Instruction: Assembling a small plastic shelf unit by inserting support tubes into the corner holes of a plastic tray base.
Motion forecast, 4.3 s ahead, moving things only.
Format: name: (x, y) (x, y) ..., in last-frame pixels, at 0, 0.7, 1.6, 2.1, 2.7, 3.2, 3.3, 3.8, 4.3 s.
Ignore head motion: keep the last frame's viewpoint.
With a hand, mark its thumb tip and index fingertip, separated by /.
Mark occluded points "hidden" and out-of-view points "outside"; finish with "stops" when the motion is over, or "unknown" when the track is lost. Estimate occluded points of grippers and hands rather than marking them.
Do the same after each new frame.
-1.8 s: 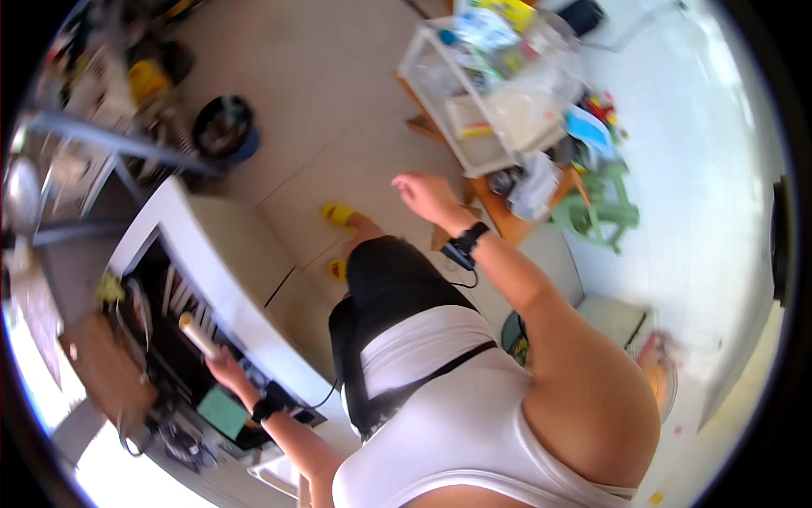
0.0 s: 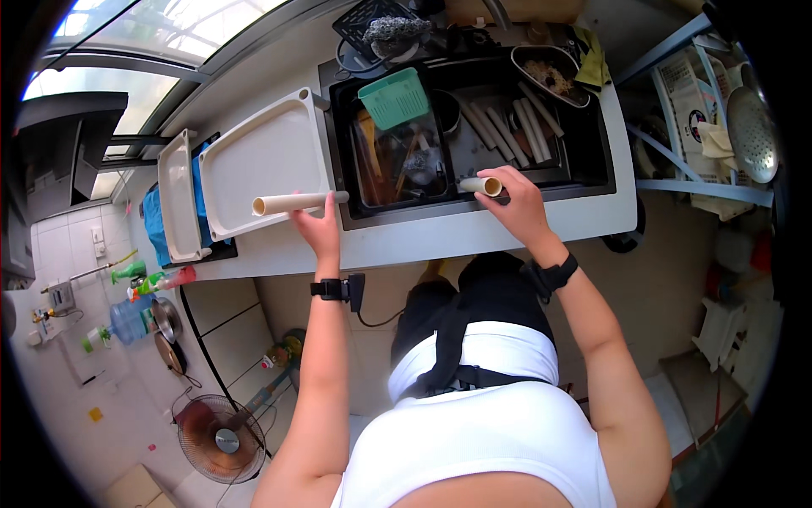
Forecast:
large beige plastic tray: (264, 163) (219, 162) (223, 159) (225, 151) (220, 152) (227, 152) (226, 152) (225, 151) (251, 166)
beige plastic tube: (292, 203) (180, 237) (178, 225) (179, 214) (171, 221) (180, 223) (181, 225) (180, 224) (235, 207)
beige plastic tube: (480, 185) (337, 219) (320, 212) (319, 212) (354, 191) (336, 196) (335, 196) (329, 204) (386, 184)
left hand: (322, 194)/(294, 193) (208, 220)/(214, 212) (212, 214)/(216, 207) (211, 206)/(215, 200) (199, 207)/(207, 202) (205, 211)/(213, 206) (206, 211)/(214, 207) (201, 211)/(212, 204) (294, 205)/(288, 198)
right hand: (482, 191)/(485, 173) (345, 222)/(342, 210) (302, 222)/(298, 209) (300, 221)/(297, 208) (376, 168)/(385, 167) (371, 176)/(367, 180) (368, 178)/(364, 182) (359, 190)/(349, 195) (409, 168)/(414, 160)

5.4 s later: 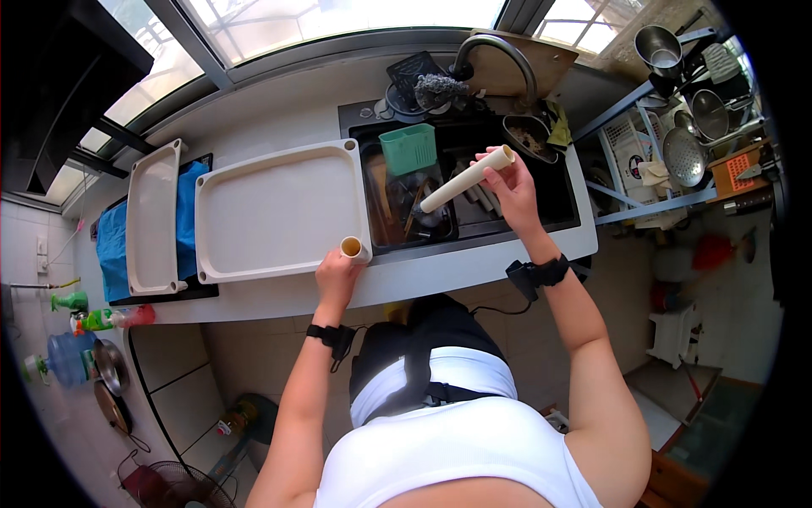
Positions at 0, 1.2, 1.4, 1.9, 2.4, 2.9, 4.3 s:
beige plastic tube: (466, 179) (397, 186) (377, 201) (354, 213) (389, 194) (384, 132) (360, 126)
left hand: (362, 261)/(355, 252) (303, 273)/(293, 255) (318, 256)/(303, 225) (320, 238)/(317, 217) (350, 259)/(338, 219) (323, 287)/(313, 242) (324, 289)/(316, 244)
right hand: (487, 166)/(488, 147) (430, 162)/(427, 164) (407, 177)/(401, 182) (394, 186)/(396, 187) (392, 186)/(393, 179) (380, 138)/(379, 120) (353, 135)/(355, 120)

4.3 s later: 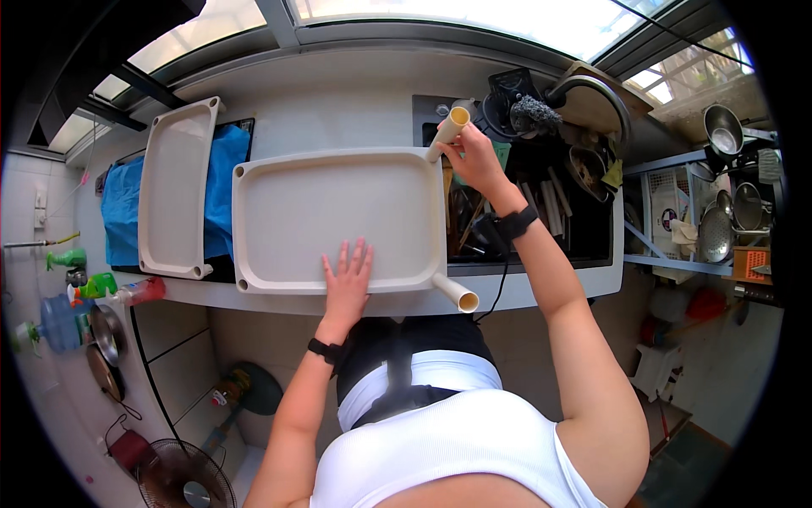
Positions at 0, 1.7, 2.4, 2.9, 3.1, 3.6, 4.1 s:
beige plastic tube: hidden hidden hidden (541, 189) (552, 195) (566, 191) (564, 187)
left hand: (368, 292)/(370, 246) (376, 334)/(378, 325) (500, 289)/(505, 283) (546, 223)/(552, 198) (545, 176)/(550, 141) (537, 147)/(536, 116) (536, 173)/(541, 144)
right hand: (439, 142)/(445, 127) (584, 202)/(582, 188) (522, 217)/(524, 219) (547, 207)/(550, 195) (558, 217)/(556, 204) (572, 212)/(574, 192) (570, 207)/(573, 189)

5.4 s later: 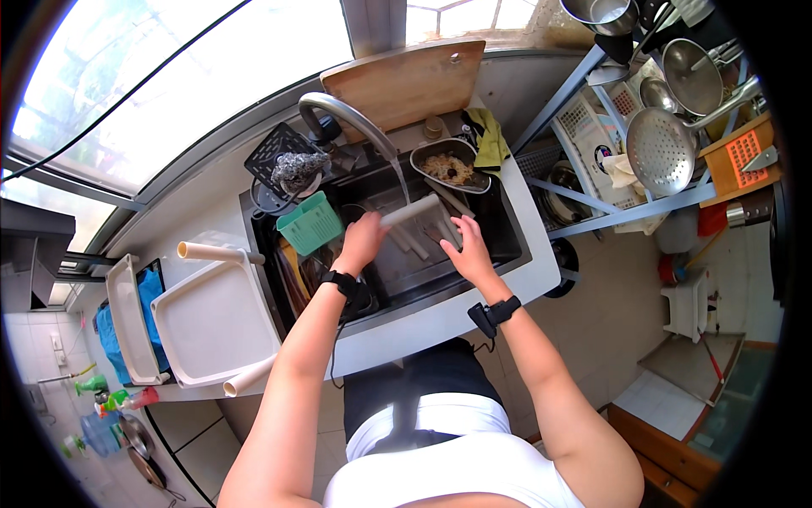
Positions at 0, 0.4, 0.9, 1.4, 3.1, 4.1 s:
beige plastic tube: (409, 211) (417, 212) (419, 210) (438, 206) (328, 350) (154, 398)
left hand: (388, 226)/(379, 219) (387, 223)/(385, 212) (382, 223)/(385, 203) (363, 211)/(366, 180) (336, 332)/(324, 320) (175, 376)/(171, 372)
right hand: (443, 240)/(454, 216) (450, 238)/(462, 213) (446, 203)/(449, 199) (460, 218)/(467, 206) (394, 374)/(401, 321) (328, 368)/(316, 369)

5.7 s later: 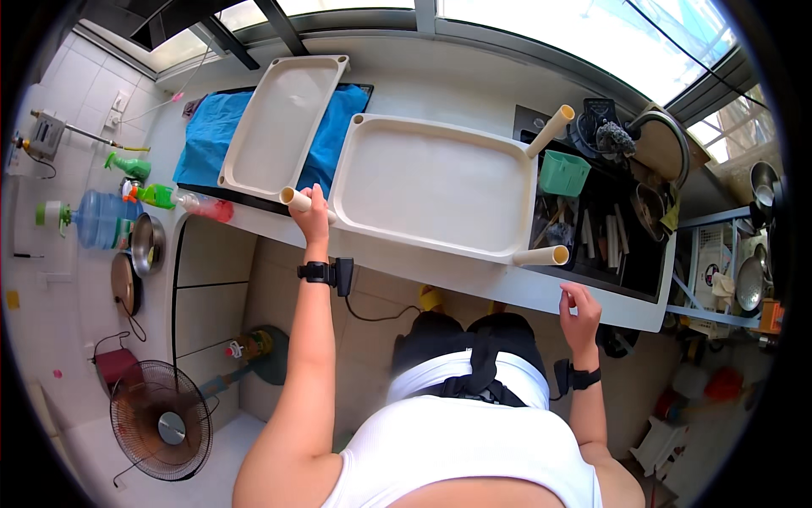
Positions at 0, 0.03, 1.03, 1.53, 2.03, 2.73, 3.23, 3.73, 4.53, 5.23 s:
beige plastic tube: hidden hidden hidden (605, 223) (605, 223) (605, 223) (608, 212) (647, 213) (689, 227) (683, 220)
left hand: (316, 178)/(316, 199) (317, 178)/(316, 199) (436, 291)/(438, 285) (588, 285)/(591, 281) (615, 246)/(618, 238) (639, 230)/(640, 222) (634, 221)/(637, 210) (621, 191)/(623, 161) (617, 181)/(616, 155) (617, 193)/(628, 180)
right hand: (568, 292)/(566, 283) (565, 291)/(564, 281) (684, 261)/(686, 253) (597, 250)/(597, 249) (568, 251)/(569, 252) (557, 247)/(561, 249) (564, 234)/(569, 241) (611, 228)/(611, 224) (641, 239)/(644, 223) (643, 230)/(649, 215)

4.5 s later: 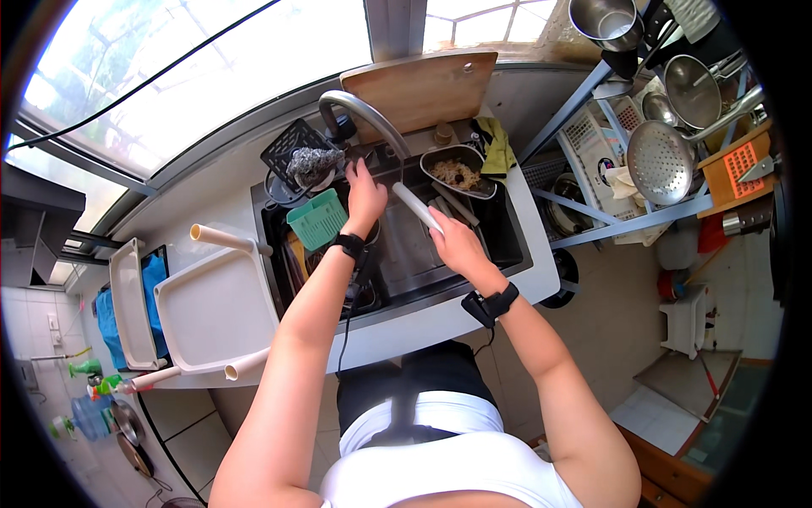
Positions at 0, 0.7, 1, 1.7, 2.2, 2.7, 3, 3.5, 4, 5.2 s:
beige plastic tube: (420, 210) (413, 203) (415, 196) (413, 183) (399, 184) (385, 206) (401, 231) (455, 275) (458, 260) (224, 411)
left hand: (377, 181)/(362, 155) (382, 195)/(385, 173) (384, 209)/(380, 197) (399, 196)/(387, 196) (386, 194)/(377, 196) (364, 221)/(359, 220) (367, 250)/(361, 239) (391, 213)/(383, 188) (369, 168)/(361, 148) (297, 323)/(274, 305)
right hand: (432, 228)/(431, 205) (427, 217)/(428, 193) (439, 209)/(452, 182) (447, 231)/(461, 205) (445, 233)/(458, 207) (430, 228)/(442, 202) (425, 231)/(435, 194) (468, 280)/(469, 268) (471, 279)/(473, 259) (373, 303)/(380, 253)

